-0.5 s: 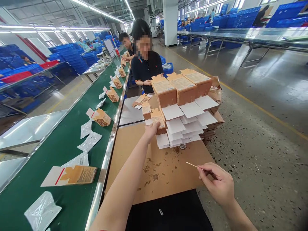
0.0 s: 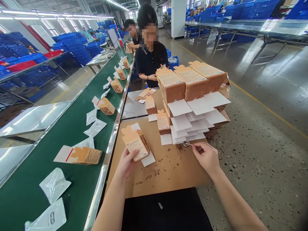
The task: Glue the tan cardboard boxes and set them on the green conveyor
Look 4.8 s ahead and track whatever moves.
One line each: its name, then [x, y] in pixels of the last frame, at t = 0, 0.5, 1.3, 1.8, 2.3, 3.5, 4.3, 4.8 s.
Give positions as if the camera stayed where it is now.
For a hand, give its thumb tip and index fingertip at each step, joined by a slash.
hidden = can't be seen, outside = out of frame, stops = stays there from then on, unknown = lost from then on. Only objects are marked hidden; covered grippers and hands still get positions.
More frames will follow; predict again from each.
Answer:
thin wooden glue stick: [191, 144] [165, 159] [170, 161] [169, 165] [168, 166] [193, 166] [189, 145] [155, 166]
tan cardboard box: [136, 144] [140, 146] [143, 157] [135, 153] [78, 175] [84, 145] stops
tan cardboard box: [171, 85] [171, 85] [171, 85] [171, 85] [171, 85] [171, 85] [133, 151] [134, 153]
left hand: [139, 148]/[138, 144] [144, 151]/[140, 145] [151, 166]/[141, 153] [144, 161]/[136, 152] [97, 171]/[73, 178] [172, 79]/[165, 87] [139, 157]/[134, 151] [142, 159]/[136, 151]
right hand: [192, 143]/[191, 149] [170, 159]/[168, 163] [173, 161]/[173, 166] [172, 164]/[172, 171] [172, 165]/[173, 171] [199, 167]/[197, 173] [188, 143]/[191, 148] [158, 166]/[158, 171]

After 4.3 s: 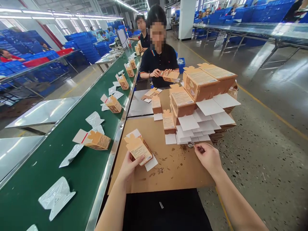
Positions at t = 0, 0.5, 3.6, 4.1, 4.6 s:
thin wooden glue stick: [193, 146] [159, 164] [195, 164] [195, 164] [195, 155]
tan cardboard box: [139, 148] [141, 149] [109, 114] stops
tan cardboard box: [200, 83] [200, 83] [170, 64] [123, 155] [141, 152]
left hand: [143, 154]/[138, 149] [146, 156]/[140, 149] [153, 62]/[162, 64] [120, 156]/[119, 147] [143, 157]/[136, 150]
right hand: [193, 143]/[195, 149] [162, 164]/[161, 169] [203, 166]/[200, 173] [202, 164]/[199, 170] [200, 156]/[199, 161]

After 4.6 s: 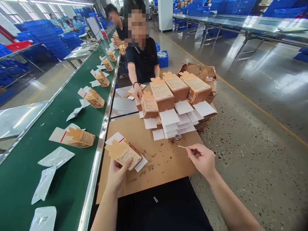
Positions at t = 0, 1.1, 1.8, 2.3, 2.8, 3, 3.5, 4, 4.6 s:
thin wooden glue stick: [182, 147] [149, 159] [161, 155] [166, 155] [172, 156] [176, 157] [183, 152] [180, 138] [152, 164]
tan cardboard box: [124, 153] [124, 149] [132, 154] [23, 201] [15, 203] stops
tan cardboard box: [162, 94] [162, 94] [162, 94] [162, 94] [162, 94] [162, 94] [151, 95] [132, 147] [132, 148]
left hand: [130, 157]/[123, 152] [137, 154]/[128, 148] [143, 159]/[135, 153] [84, 179]/[60, 188] [72, 186]/[48, 194] [143, 129]/[126, 107] [152, 111]/[150, 93] [129, 157]/[115, 145] [139, 157]/[132, 150]
right hand: [186, 147]/[186, 151] [148, 159]/[147, 163] [163, 154]/[163, 160] [168, 154]/[169, 159] [177, 153]/[176, 161] [181, 156]/[180, 162] [189, 152]/[187, 158] [179, 136]/[181, 140] [151, 164]/[152, 169]

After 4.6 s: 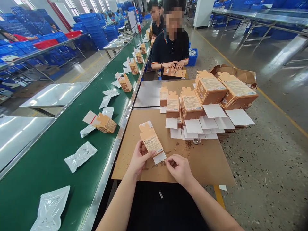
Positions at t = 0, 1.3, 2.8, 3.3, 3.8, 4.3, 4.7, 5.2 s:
thin wooden glue stick: [165, 160] [181, 162] [206, 147] [200, 144] [161, 162] [177, 159] [179, 159] [175, 158]
tan cardboard box: [151, 140] [89, 156] [122, 88] stops
tan cardboard box: [210, 88] [210, 88] [156, 114] [150, 145] [146, 144] [152, 152] [125, 155] [67, 166]
left hand: [156, 150]/[148, 141] [104, 157]/[88, 160] [140, 140]/[130, 109] [148, 149]/[144, 138] [148, 150]/[142, 139] [155, 163]/[148, 150] [135, 159]/[123, 153] [96, 161]/[78, 165]
right hand: [164, 160]/[163, 165] [185, 162]/[184, 168] [212, 150]/[208, 155] [201, 146]/[199, 149] [162, 162]/[161, 168] [180, 160]/[179, 165] [182, 160]/[181, 165] [178, 158]/[178, 164]

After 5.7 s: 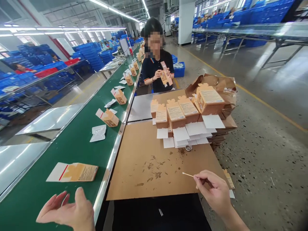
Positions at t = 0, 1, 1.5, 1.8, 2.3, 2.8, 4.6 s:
thin wooden glue stick: [188, 175] [201, 167] [192, 148] [170, 162] [159, 166] [173, 165] [196, 165]
tan cardboard box: [209, 100] [170, 92] [122, 155] [137, 152] [136, 154] [143, 161] [92, 137]
right hand: [194, 175]/[193, 182] [208, 169]/[206, 176] [192, 147]/[194, 152] [175, 162]/[173, 167] [161, 166]/[160, 172] [178, 166]/[176, 171] [202, 166]/[199, 171]

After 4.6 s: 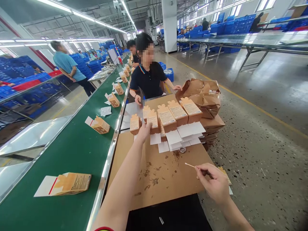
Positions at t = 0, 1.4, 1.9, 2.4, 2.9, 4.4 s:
thin wooden glue stick: [191, 166] [163, 174] [176, 172] [175, 173] [172, 170] [181, 154]
tan cardboard box: hidden [142, 162] [147, 172] [107, 174] [72, 191] [95, 144]
tan cardboard box: [167, 119] [167, 119] [167, 119] [167, 119] [167, 119] [142, 156]
right hand: [196, 165]/[194, 171] [166, 172]/[167, 179] [179, 171]/[179, 177] [178, 172]/[179, 178] [176, 170]/[177, 175] [183, 155]/[182, 158]

